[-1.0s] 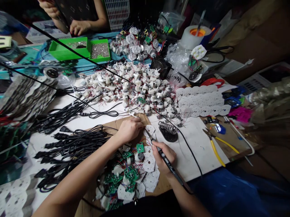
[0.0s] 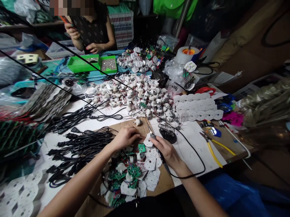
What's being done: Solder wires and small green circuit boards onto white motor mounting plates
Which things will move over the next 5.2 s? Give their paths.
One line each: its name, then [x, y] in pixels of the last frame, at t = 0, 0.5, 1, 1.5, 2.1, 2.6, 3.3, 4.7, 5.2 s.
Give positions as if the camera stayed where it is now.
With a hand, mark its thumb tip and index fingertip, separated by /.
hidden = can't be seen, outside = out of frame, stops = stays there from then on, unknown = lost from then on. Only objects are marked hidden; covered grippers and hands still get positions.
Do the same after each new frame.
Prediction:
soldering iron: [158, 148] [154, 142] [163, 162] [166, 164] [182, 165] [180, 163] [181, 166] [161, 155] [161, 156]
white motor mounting plate: [148, 140] [146, 132] stops
left hand: [140, 134]/[140, 136] [141, 137]/[141, 138] [137, 117]/[136, 117] [139, 104]/[140, 101] [143, 108]/[144, 105] [143, 104]/[140, 102] [134, 100]/[132, 101] [139, 131]/[140, 132] [139, 131]/[141, 132]
right hand: [158, 144]/[149, 138] [153, 139]/[145, 134] [161, 158]/[155, 150] [162, 157]/[159, 152] [174, 154]/[173, 151] [173, 153]/[171, 149] [173, 156]/[173, 153] [151, 146]/[149, 142] [151, 146]/[149, 142]

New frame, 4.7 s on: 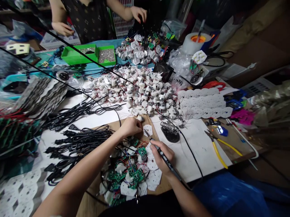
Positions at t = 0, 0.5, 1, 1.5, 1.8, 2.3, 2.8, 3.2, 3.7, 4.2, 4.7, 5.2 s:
soldering iron: [163, 156] [163, 157] [163, 156] [165, 155] [164, 155] [164, 154] [163, 153] [164, 154] [167, 156] [169, 155] [171, 155] [179, 163]
left hand: [139, 129]/[141, 130] [140, 129]/[141, 130] [139, 129]/[142, 130] [140, 127]/[141, 128] [140, 128]/[141, 129] [141, 129]/[142, 128] [140, 128]/[142, 128] [140, 128]/[142, 129] [135, 121]/[135, 121] [143, 121]/[137, 119] [145, 123]/[142, 123] [137, 126]/[135, 126]
right hand: [153, 146]/[151, 142] [152, 146]/[150, 142] [153, 146]/[151, 143] [155, 145]/[154, 141] [154, 145]/[153, 142] [154, 144]/[152, 141] [153, 144]/[151, 140] [155, 145]/[152, 141] [157, 146]/[156, 142] [159, 146]/[157, 142] [162, 146]/[161, 142] [173, 155]/[172, 152]

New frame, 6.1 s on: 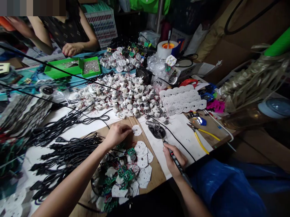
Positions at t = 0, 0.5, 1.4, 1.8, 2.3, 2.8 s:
soldering iron: [173, 157] [156, 154] [152, 150] stops
left hand: [130, 130]/[131, 131] [130, 132]/[129, 134] stops
right hand: [166, 148]/[164, 145] [149, 148]/[146, 145] [144, 144]/[142, 141] stops

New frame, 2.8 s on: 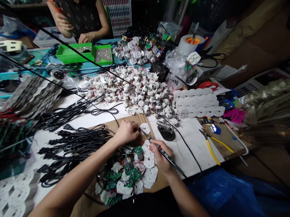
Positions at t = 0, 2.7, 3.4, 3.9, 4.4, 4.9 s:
soldering iron: [163, 152] [168, 150] [168, 151] [214, 155] [187, 134] [187, 134]
right hand: [153, 144]/[151, 141] [159, 146]/[156, 142] [159, 146]/[156, 141] [204, 149]/[194, 144] [159, 150]/[163, 136] [133, 138]/[129, 128]

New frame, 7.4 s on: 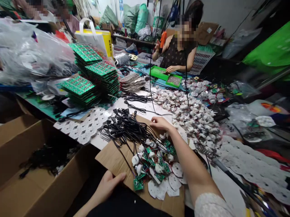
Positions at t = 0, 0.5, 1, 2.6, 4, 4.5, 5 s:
brown cardboard sheet: [141, 160] [141, 158] [128, 146] [49, 174] hidden [174, 106] [176, 106]
bunch of black cords with wired boards and plates: [143, 146] [141, 144] [102, 141] [47, 164] [109, 121] hidden hidden
left hand: [125, 172]/[122, 171] [126, 157]/[122, 160] [58, 155]/[62, 148] [24, 181]/[24, 182] unknown
right hand: [150, 124]/[152, 124] [153, 116]/[154, 118] [122, 88]/[131, 89] [71, 152]/[74, 151] [138, 101]/[134, 101] [193, 113]/[196, 113] [196, 111]/[194, 107]

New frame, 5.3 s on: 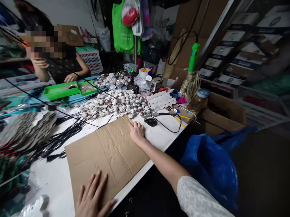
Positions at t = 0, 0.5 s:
brown cardboard sheet: [108, 156] [119, 159]
left hand: [109, 193]/[107, 174] [113, 204]/[111, 184]

